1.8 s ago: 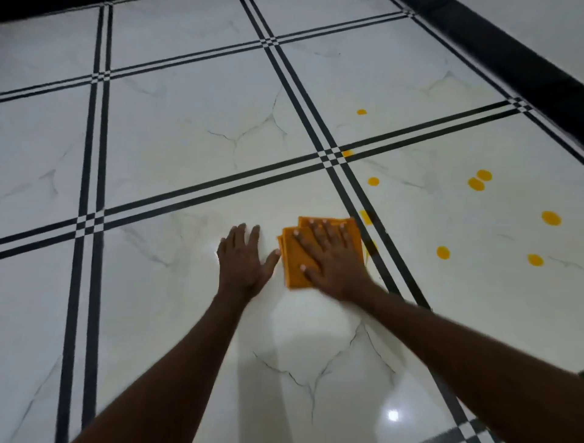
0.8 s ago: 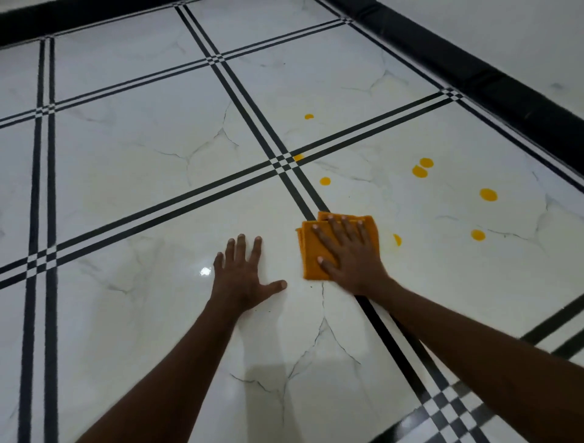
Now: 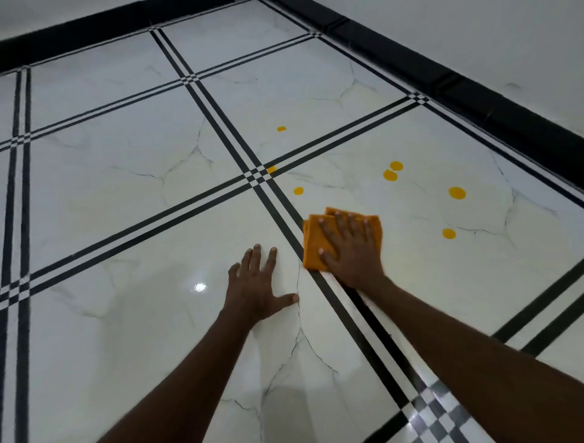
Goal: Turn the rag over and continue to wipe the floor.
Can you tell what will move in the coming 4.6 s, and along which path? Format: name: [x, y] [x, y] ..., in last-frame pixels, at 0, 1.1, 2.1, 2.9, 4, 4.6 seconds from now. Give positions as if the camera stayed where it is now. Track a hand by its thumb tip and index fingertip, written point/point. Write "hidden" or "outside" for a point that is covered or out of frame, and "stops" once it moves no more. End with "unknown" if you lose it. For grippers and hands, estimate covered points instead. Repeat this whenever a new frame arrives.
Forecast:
orange cleaning rag: [342, 240] [376, 267] [372, 228] [481, 280] [353, 177] [331, 185]
left hand: [297, 293]/[273, 245] [287, 247]/[275, 228] [313, 230]/[307, 210] [356, 260]/[360, 209] [270, 212]/[253, 163] [268, 210]/[252, 164]
right hand: [324, 251]/[329, 223] [401, 279]/[424, 284] [343, 224]/[352, 206] [454, 255]/[484, 243] [330, 174]/[339, 156] [305, 191]/[309, 167]

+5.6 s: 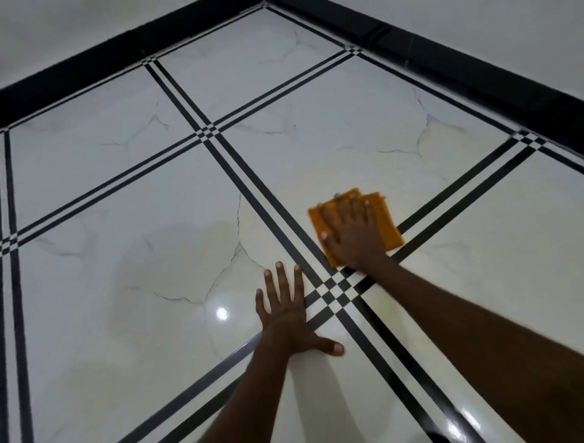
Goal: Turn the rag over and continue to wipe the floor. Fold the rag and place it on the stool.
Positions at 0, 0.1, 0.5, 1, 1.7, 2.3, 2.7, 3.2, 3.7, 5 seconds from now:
orange cleaning rag: [355, 227] [355, 256] [346, 233] [386, 286] [361, 365] [454, 310] [423, 330] [501, 344] [457, 356] [578, 339]
left hand: [344, 349]/[294, 265] [345, 349]/[294, 266] [345, 345]/[294, 265] [344, 349]/[296, 265] [320, 407]/[266, 344] [308, 415]/[266, 342] [312, 412]/[284, 350] [373, 415]/[340, 350] [370, 415]/[342, 347] [519, 329]/[461, 275]
right hand: [327, 230]/[329, 202] [322, 264]/[319, 230] [316, 239]/[316, 208] [352, 292]/[349, 255] [324, 391]/[312, 341] [409, 310]/[410, 271] [387, 340]/[384, 298] [451, 338]/[464, 296] [420, 368]/[422, 316] outside

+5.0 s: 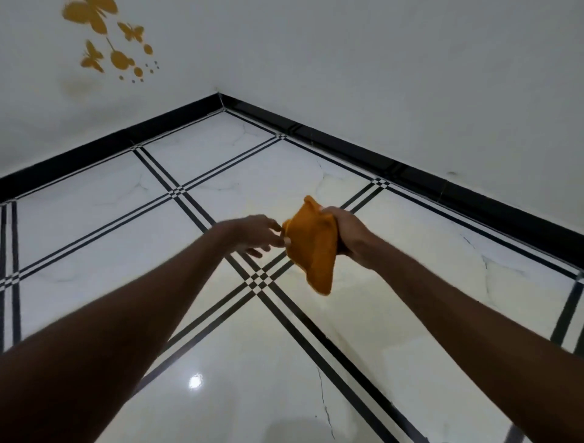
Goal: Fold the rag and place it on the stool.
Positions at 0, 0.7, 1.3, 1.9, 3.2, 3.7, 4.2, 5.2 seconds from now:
orange cleaning rag: [312, 243] outside hidden hidden hidden hidden hidden hidden
left hand: [290, 242]/[284, 233] outside unknown
right hand: [320, 207]/[314, 216] [269, 4]/[261, 63] unknown

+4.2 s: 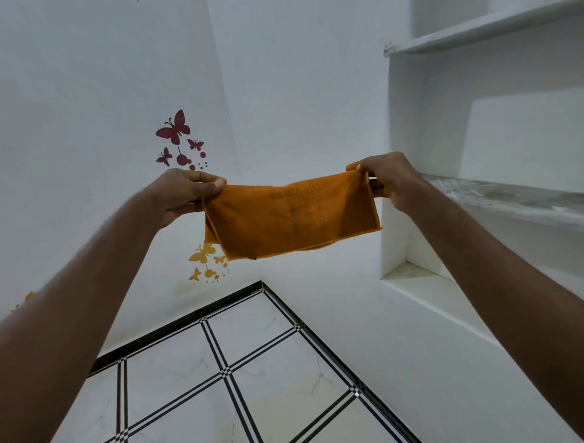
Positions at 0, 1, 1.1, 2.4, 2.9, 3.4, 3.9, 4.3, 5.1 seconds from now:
orange cleaning rag: [292, 216] [247, 204] [243, 201] [235, 200] [302, 223] [333, 286] [335, 282] [344, 268] [274, 242]
left hand: [223, 184]/[220, 185] [169, 164]/[176, 162] [162, 167]/[169, 162] [105, 154]/[119, 167] [213, 201]/[217, 212] [304, 239]/[303, 241] [345, 243]/[340, 245] [308, 221]/[313, 229] [231, 251]/[235, 218]
right hand: [363, 169]/[352, 169] [328, 167]/[332, 164] [324, 162]/[328, 155] [346, 128]/[347, 131] [385, 188]/[384, 190] [362, 234]/[359, 238] [384, 209]/[353, 244] [398, 241]/[362, 267] [308, 243]/[294, 224]

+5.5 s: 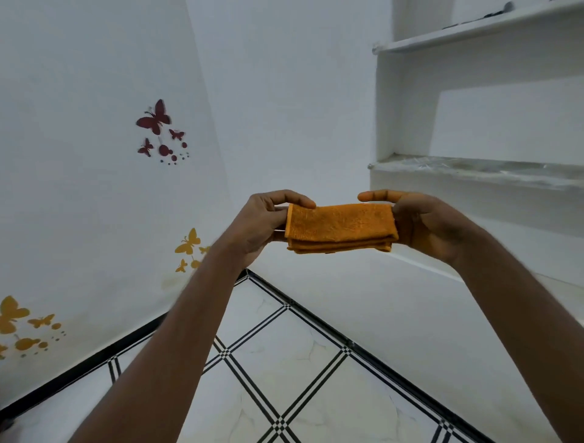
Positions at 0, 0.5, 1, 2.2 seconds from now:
orange cleaning rag: [341, 227] outside hidden hidden
left hand: [299, 210]/[311, 210] outside unknown
right hand: [388, 211]/[362, 204] outside unknown

